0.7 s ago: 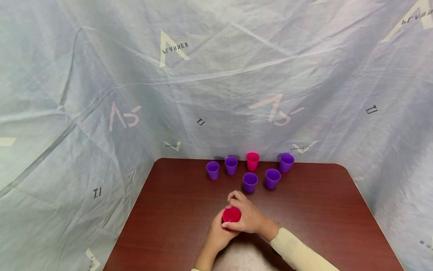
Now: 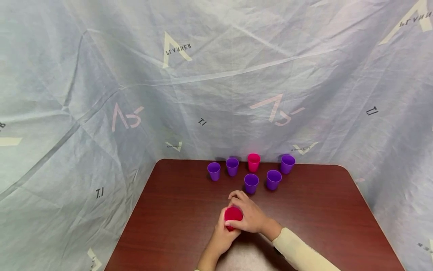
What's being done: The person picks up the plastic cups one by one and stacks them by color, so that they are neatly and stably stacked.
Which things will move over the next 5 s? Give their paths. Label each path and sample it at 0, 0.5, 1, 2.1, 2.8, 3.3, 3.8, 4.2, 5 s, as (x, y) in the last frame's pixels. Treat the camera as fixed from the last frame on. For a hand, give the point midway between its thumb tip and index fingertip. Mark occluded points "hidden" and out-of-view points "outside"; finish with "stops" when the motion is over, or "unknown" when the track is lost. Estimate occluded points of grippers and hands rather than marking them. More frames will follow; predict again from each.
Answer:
pink plastic cup: (254, 162) (254, 162) (254, 162) (250, 159) (251, 159) (251, 157) (254, 153) (256, 156) (255, 164)
right hand: (228, 217) (242, 186) (248, 167) (249, 158) (251, 158) (253, 159) (257, 156) (259, 159) (259, 167)

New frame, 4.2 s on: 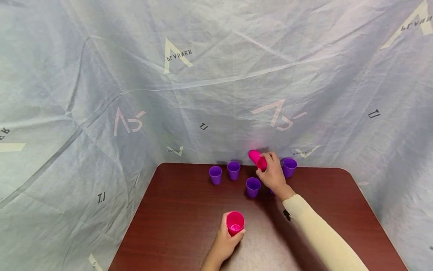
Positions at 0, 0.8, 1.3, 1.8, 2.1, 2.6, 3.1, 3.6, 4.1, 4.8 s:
pink plastic cup: (258, 160) (257, 168) (254, 177) (249, 185) (247, 190) (243, 203) (243, 208) (241, 215) (237, 219) (236, 220)
right hand: (260, 163) (261, 171) (261, 176) (258, 182) (255, 186) (248, 196) (243, 202) (236, 214) (232, 220) (230, 223)

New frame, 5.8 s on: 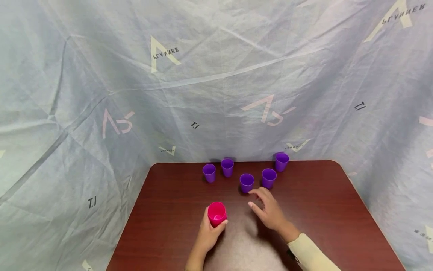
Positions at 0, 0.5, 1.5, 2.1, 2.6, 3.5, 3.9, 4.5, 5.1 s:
stack of pink plastic cups: (217, 217) (208, 213) (208, 216) stops
pink plastic cup: (217, 212) (207, 208) stops
purple plastic cup: (269, 178) (269, 178) (267, 182) (265, 197) (255, 209) (246, 219) stops
left hand: (222, 213) (213, 209) (211, 235) (229, 236) (240, 227) (247, 219) stops
right hand: (250, 199) (267, 180) (265, 182) (261, 195) (248, 209) (238, 216) (243, 188) (243, 181) (246, 183)

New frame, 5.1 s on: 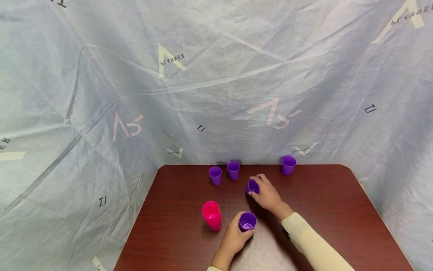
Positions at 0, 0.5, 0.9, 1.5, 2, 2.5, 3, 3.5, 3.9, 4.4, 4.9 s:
purple plastic cup: (252, 187) (250, 197) (251, 206) (251, 213) (249, 216) (248, 219) stops
right hand: (251, 185) (254, 192) (252, 202) (248, 208) (242, 217) (242, 224) (244, 220) (263, 189) (274, 174) (281, 166) (285, 164)

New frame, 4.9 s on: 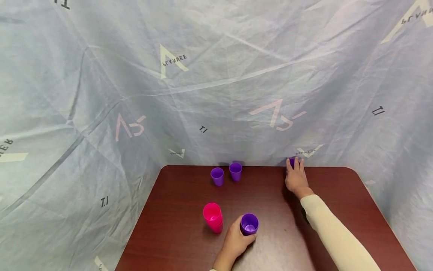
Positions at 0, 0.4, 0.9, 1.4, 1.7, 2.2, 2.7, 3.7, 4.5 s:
purple plastic cup: (293, 163) (287, 171) (276, 178) (268, 187) (264, 194) (261, 204) (255, 212) (250, 223) (249, 223)
right hand: (288, 166) (288, 167) (278, 178) (269, 186) (266, 192) (261, 199) (253, 208) (245, 224) (243, 197)

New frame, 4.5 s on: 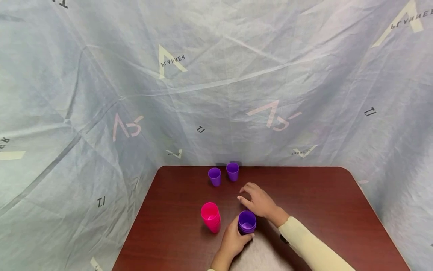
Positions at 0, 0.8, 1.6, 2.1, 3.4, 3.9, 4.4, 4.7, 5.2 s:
purple plastic cup: (233, 172) (233, 172) (233, 172) (230, 170) (236, 182) (239, 188) (246, 200) (248, 205) (245, 211)
right hand: (240, 197) (230, 178) (228, 174) (229, 173) (238, 180) (244, 182) (247, 189) (246, 197) (240, 210)

